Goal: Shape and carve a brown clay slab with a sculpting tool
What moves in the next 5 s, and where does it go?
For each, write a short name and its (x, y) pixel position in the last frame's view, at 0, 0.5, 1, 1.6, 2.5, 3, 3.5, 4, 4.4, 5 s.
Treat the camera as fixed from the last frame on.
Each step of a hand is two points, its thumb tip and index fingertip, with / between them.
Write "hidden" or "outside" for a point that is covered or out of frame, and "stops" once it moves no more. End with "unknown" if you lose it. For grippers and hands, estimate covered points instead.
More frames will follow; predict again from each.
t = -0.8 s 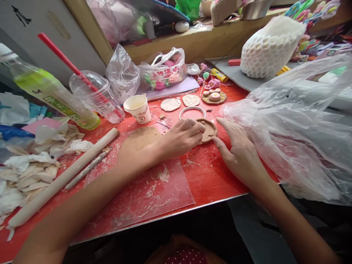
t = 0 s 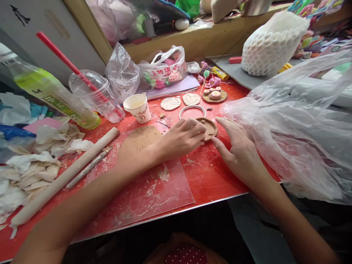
left hand: (203, 141)/(200, 139) (199, 141)/(197, 140) (193, 139)/(196, 139) (195, 137)/(197, 136) (197, 135)/(199, 135) (196, 139)/(197, 136) (193, 139)/(193, 136) (168, 121)/(165, 125) (112, 141)/(112, 144) (116, 152)/(118, 153)

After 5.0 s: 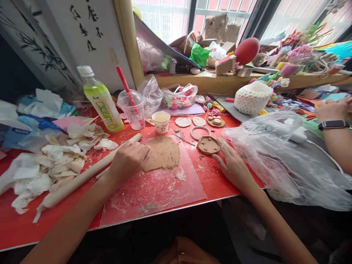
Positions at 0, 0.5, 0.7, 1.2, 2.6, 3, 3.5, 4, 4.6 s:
thin pink metal sculpting tool: (184, 139) (184, 139) (184, 139) (184, 139) (180, 138) (182, 137) (176, 159) (177, 158) (175, 151)
left hand: (149, 151)/(147, 153) (150, 153)/(148, 155) (152, 153)/(154, 148) (161, 170)/(161, 147) (157, 160)/(160, 148) (158, 159)/(161, 147) (158, 157)/(161, 149) (158, 157)/(162, 149) (160, 159)/(161, 156)
right hand: (214, 157)/(215, 138) (215, 154)/(221, 135) (219, 154)/(216, 139) (166, 174)/(160, 144) (185, 139)/(186, 141) (183, 136)/(183, 136) (182, 149)/(179, 150) (186, 151)/(181, 151) (185, 137)/(183, 136)

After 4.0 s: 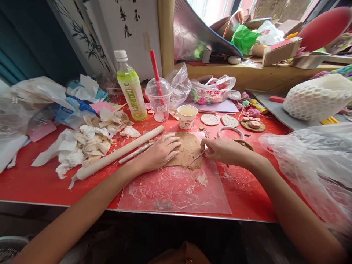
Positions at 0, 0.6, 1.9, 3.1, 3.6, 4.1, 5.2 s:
thin pink metal sculpting tool: (197, 158) (196, 150) (187, 148) (207, 138) (155, 131) (170, 138) (170, 148)
gray clay-smeared craft knife: (135, 153) (135, 153) (135, 153) hidden (121, 159) (144, 144) (143, 154)
left hand: (179, 153)/(183, 145) (181, 155)/(182, 153) (172, 136)/(172, 141) (167, 135)/(164, 141) (153, 141)/(152, 138) (155, 145)/(159, 140) (158, 153)/(158, 158)
right hand: (211, 152)/(204, 151) (212, 137)/(209, 135) (200, 145)/(195, 150) (210, 117)/(205, 121) (157, 135)/(159, 140) (175, 139)/(174, 146) (172, 149)/(166, 153)

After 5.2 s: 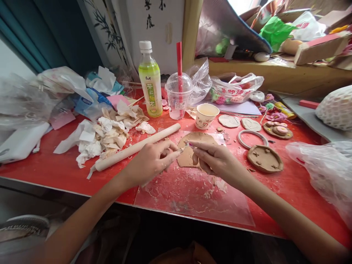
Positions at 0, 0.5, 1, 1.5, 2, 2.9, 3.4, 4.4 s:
thin pink metal sculpting tool: (193, 147) (172, 176) (171, 177) (172, 177) (175, 180) (173, 178) (173, 178) (176, 180)
gray clay-smeared craft knife: (168, 153) (142, 173) (142, 176) (145, 179) (138, 175) (146, 164) (143, 159) (140, 162)
left hand: (180, 152)/(178, 157) (148, 177)/(155, 170) (147, 179)/(155, 172) (148, 180)/(156, 174) (152, 179)/(156, 174) (148, 167)/(157, 171) (150, 166)/(160, 167) (157, 170)/(158, 170)
right hand: (194, 149)/(186, 152) (177, 178)/(169, 177) (175, 179)/(169, 179) (176, 179)/(170, 181) (177, 182)/(174, 187) (179, 182)/(175, 186) (178, 181)/(175, 187) (179, 181)/(177, 184)

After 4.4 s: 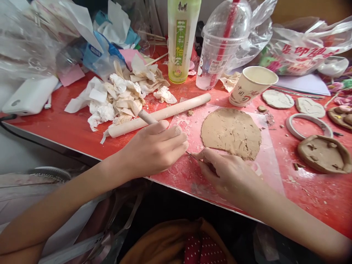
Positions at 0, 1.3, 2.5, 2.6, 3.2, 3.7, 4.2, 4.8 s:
gray clay-smeared craft knife: (162, 132) (159, 156) (163, 149) (162, 148) (168, 153) (168, 151) (168, 152) (167, 154)
left hand: (182, 145)/(180, 146) (174, 157)/(179, 152) (176, 151)/(177, 153) (175, 151)/(176, 152) (180, 157)/(186, 155) (180, 153)/(187, 151) (181, 156)/(187, 152) (181, 155)/(187, 149)
right hand: (203, 162)/(199, 165) (201, 161)/(204, 168) (203, 159)/(202, 157) (203, 159)/(200, 142) (206, 160)/(199, 131) (206, 160)/(197, 133) stops

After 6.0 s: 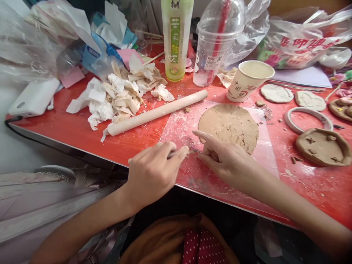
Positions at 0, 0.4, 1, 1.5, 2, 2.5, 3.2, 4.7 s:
gray clay-smeared craft knife: (164, 155) (164, 154) (166, 155) (162, 154) (157, 151) (163, 157) (155, 151) (164, 155)
left hand: (177, 154)/(185, 146) (179, 153)/(185, 148) (180, 155)/(185, 151) (177, 154)/(184, 148) (176, 152)/(180, 146) (177, 156)/(183, 148) (167, 151)/(175, 141) (182, 154)/(185, 153)
right hand: (204, 154)/(192, 132) (201, 155)/(193, 132) (201, 156)/(194, 134) (207, 156)/(197, 134) (207, 157)/(196, 138) (207, 156)/(195, 141) (208, 154)/(198, 140) (208, 159)/(202, 156)

